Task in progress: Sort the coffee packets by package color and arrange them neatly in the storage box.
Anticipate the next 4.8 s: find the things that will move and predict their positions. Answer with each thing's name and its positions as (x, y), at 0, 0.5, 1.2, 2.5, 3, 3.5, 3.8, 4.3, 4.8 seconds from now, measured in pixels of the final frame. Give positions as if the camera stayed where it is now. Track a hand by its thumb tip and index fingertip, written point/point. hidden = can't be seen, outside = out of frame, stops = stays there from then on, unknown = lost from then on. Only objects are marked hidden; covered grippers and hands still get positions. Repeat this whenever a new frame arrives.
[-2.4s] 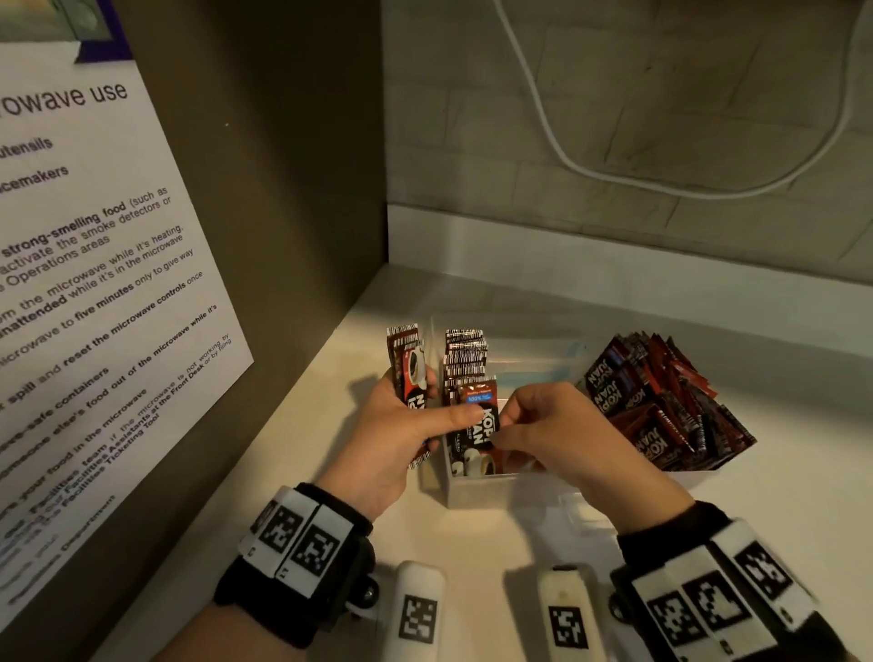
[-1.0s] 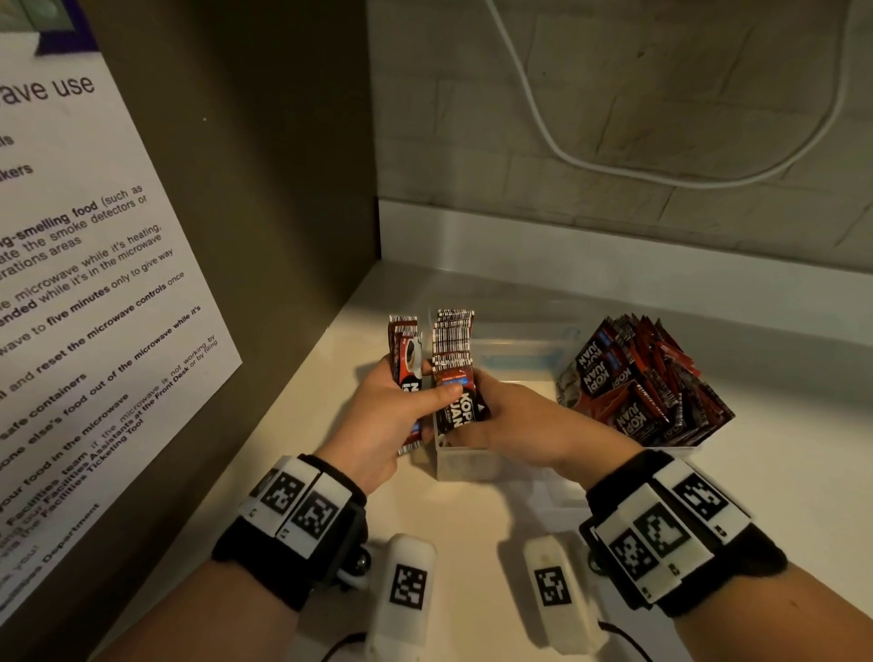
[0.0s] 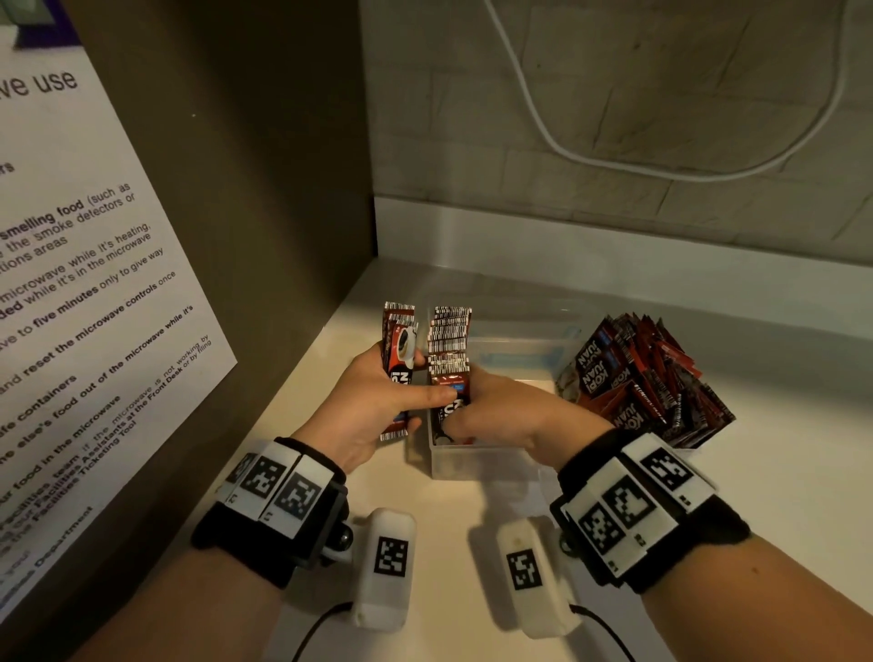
small bunch of coffee packets: (398, 364) (387, 372) (383, 356) (401, 286) (378, 338) stops
dark red Kopi Juan coffee packet: hidden hidden hidden (472, 326) (498, 346) (498, 343) (487, 345) stops
left hand: (456, 398)/(442, 359) (445, 418)/(426, 371) (427, 374)/(413, 354) (471, 305)/(447, 287) (421, 307)/(419, 318) (415, 312)/(431, 321) (416, 313)/(427, 324) stops
right hand: (434, 438)/(437, 388) (464, 444)/(459, 391) (435, 443)/(455, 387) (485, 360)/(493, 342) (507, 366)/(511, 358) (485, 336)/(509, 356) (475, 341)/(499, 356) (465, 352)/(478, 369) (468, 353)/(476, 366)

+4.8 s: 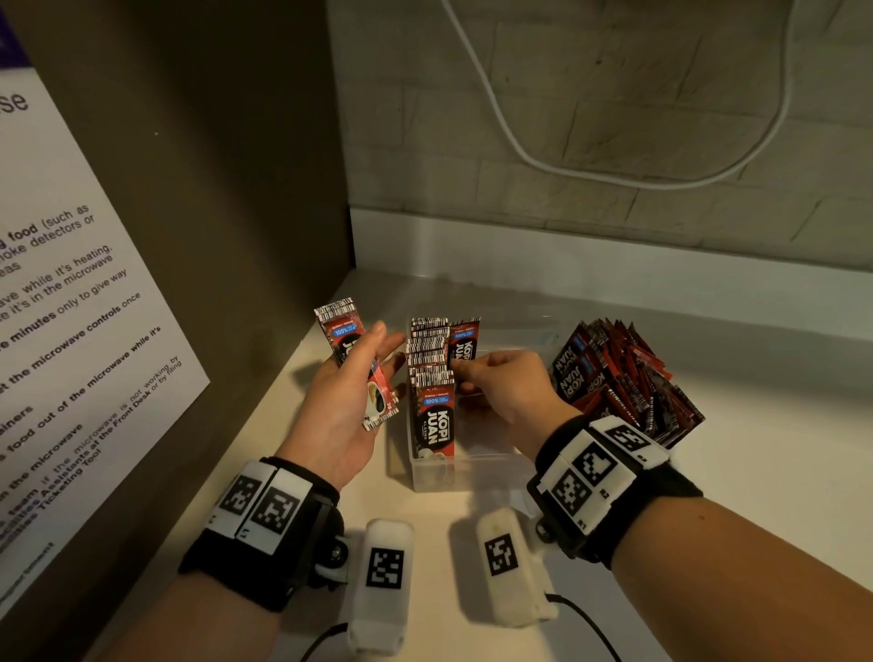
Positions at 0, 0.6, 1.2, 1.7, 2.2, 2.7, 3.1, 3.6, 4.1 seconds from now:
small bunch of coffee packets: (355, 358) (341, 317) (340, 354) (347, 362) (340, 361) (376, 338) (377, 344) (358, 356) (356, 359)
dark red Kopi Juan coffee packet: hidden (387, 332) (487, 353) (467, 357) (466, 357) hidden hidden hidden hidden
dark red Kopi Juan coffee packet: hidden hidden hidden hidden hidden (420, 354) (447, 309) (480, 371) (470, 365)
left hand: (386, 326)/(402, 338) (392, 304)/(393, 295) (347, 307)/(375, 338) (358, 319)/(381, 347) (348, 323)/(374, 342) (430, 334)/(424, 311) (437, 348)/(427, 337) (373, 378)/(375, 337) (373, 382)/(376, 345)
right hand: (447, 362)/(456, 375) (431, 324)/(449, 332) (489, 376)/(495, 369) (466, 375)/(480, 371) (469, 373)/(493, 370) (422, 320)/(442, 343) (441, 322)/(445, 321) (482, 381)/(487, 377) (467, 376)/(479, 371)

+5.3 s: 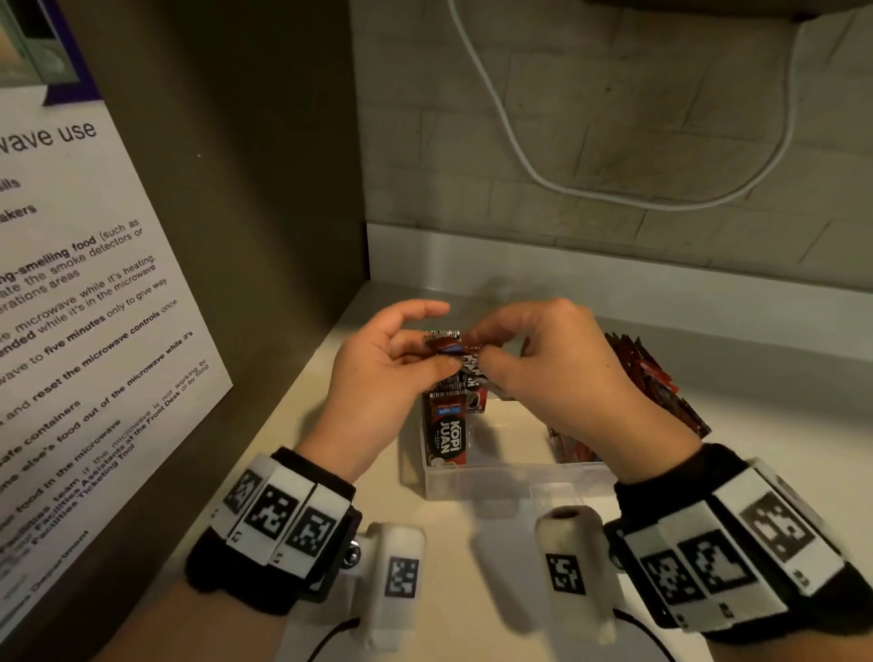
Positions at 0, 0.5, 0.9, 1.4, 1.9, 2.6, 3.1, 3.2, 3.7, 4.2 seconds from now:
small bunch of coffee packets: (456, 355) (503, 382) (484, 379) (479, 373) stops
left hand: (458, 365)/(452, 306) (418, 334)/(421, 323) (434, 340)/(472, 350) (433, 340)/(470, 349) (419, 321)/(413, 303) (643, 464)/(582, 351) (649, 463)/(583, 378) (640, 458)/(582, 372) (610, 431)/(596, 392) (593, 414)/(587, 388)
right hand: (475, 349)/(457, 340) (507, 394)/(507, 383) (477, 388)/(495, 382) (469, 385)/(491, 383) (485, 361)/(516, 352) (655, 479)/(609, 319) (646, 482)/(597, 327) (645, 475)/(592, 325) (627, 449)/(581, 362) (620, 432)/(593, 382)

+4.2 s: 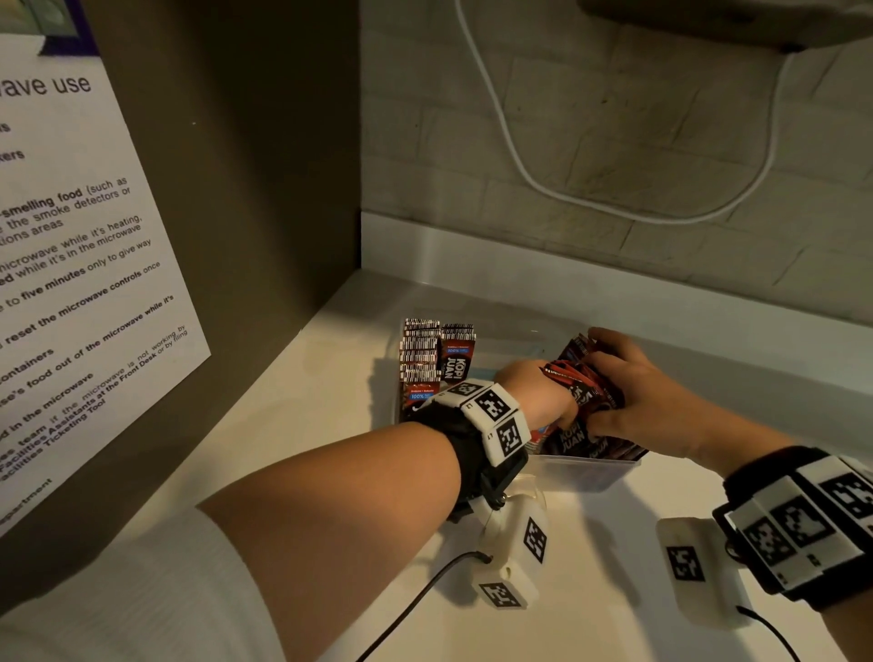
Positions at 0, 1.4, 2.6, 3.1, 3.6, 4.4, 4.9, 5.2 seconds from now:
bunch of bright red coffee packets: (576, 389) (523, 328) (469, 329) (448, 302) (457, 318) (331, 296) (346, 369) (330, 351)
dark red Kopi Juan coffee packet: hidden hidden hidden hidden hidden (443, 411) (416, 411) (421, 413)
left hand: (562, 411)/(560, 387) (551, 339)/(557, 326) (510, 299)/(524, 325) (477, 259)/(445, 201) (483, 277)/(450, 246) (356, 281)/(367, 277) (368, 350)/(375, 344) (350, 329)/(365, 321)
right hand: (585, 429)/(565, 381) (523, 374)/(526, 313) (447, 329)/(457, 323) (422, 349)/(434, 337) (427, 352)/(428, 344) (455, 400)/(464, 408) (407, 421)/(410, 415) (412, 420)/(422, 425)

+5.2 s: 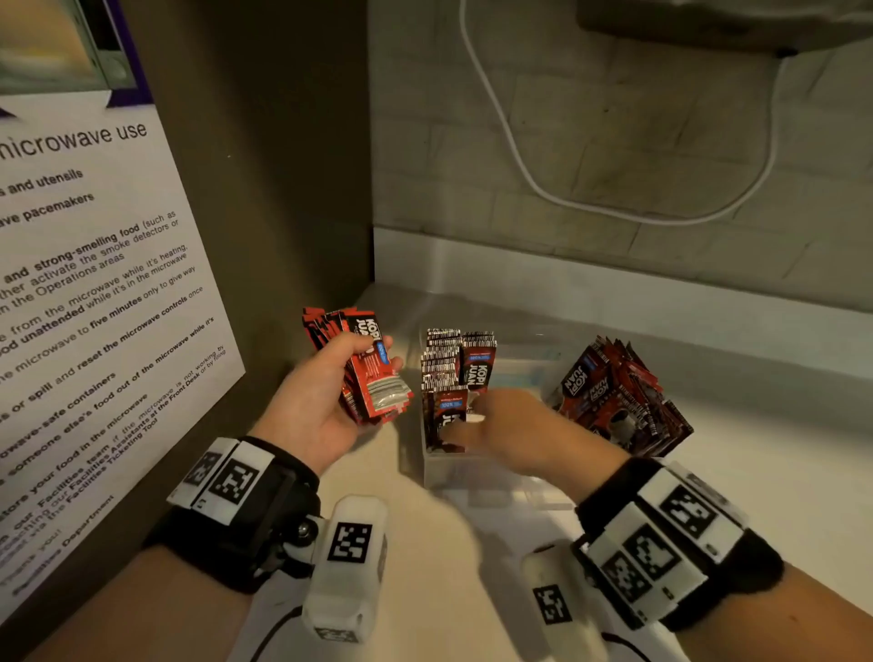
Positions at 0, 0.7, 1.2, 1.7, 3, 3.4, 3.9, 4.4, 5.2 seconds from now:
bunch of bright red coffee packets: (359, 363) (400, 335) (412, 326) (381, 314) (379, 332) (424, 332) (436, 314) (364, 288) (374, 298)
dark red Kopi Juan coffee packet: hidden (452, 353) (510, 310) (527, 343) (477, 377) (477, 375) (476, 373) (476, 371) hidden
dark red Kopi Juan coffee packet: hidden hidden hidden hidden hidden (465, 332) (477, 305) (507, 366) (481, 377)
left hand: (377, 341)/(391, 333) (443, 296)/(447, 307) (467, 342)/(448, 310) (436, 309)/(412, 287) (404, 313)/(419, 318) (467, 326)/(467, 310) (476, 311)/(471, 288) (401, 270)/(397, 259) (410, 277)/(406, 266)
right hand: (441, 427)/(449, 432) (455, 361)/(446, 330) (515, 313)/(543, 272) (539, 345)/(545, 344) (481, 377)/(507, 366) (463, 330)/(467, 323) (477, 314)/(474, 305) (519, 380)/(522, 379) (482, 402)/(500, 386)

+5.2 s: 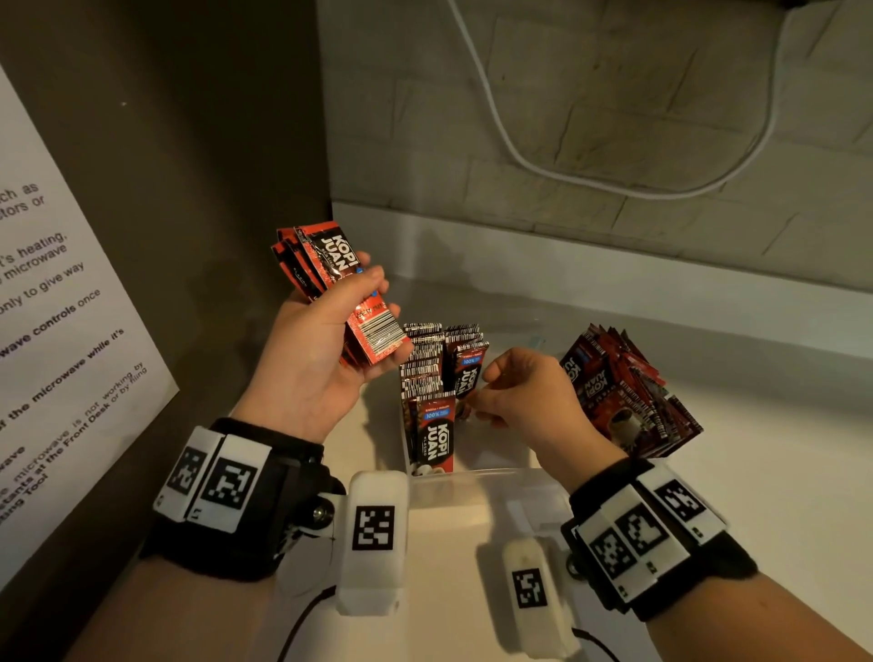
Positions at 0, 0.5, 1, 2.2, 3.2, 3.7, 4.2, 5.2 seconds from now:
bunch of bright red coffee packets: (340, 293) (341, 293) (351, 298) (367, 294) (324, 294) (330, 296) (331, 297) (386, 304)
dark red Kopi Juan coffee packet: hidden hidden hidden (454, 305) (470, 384) (470, 382) (468, 382) (460, 393)
left hand: (383, 267)/(378, 253) (386, 269)/(380, 255) (395, 271)/(388, 261) (430, 290)/(408, 265) (375, 271)/(358, 259) (383, 275)/(364, 261) (384, 274)/(365, 262) (429, 290)/(429, 271)
right hand: (468, 403)/(488, 385) (451, 399)/(475, 363) (446, 397)/(458, 389) (454, 330)/(456, 316) (466, 403)/(487, 394) (463, 401)/(482, 396) (459, 400)/(474, 371) (426, 326)/(436, 280)

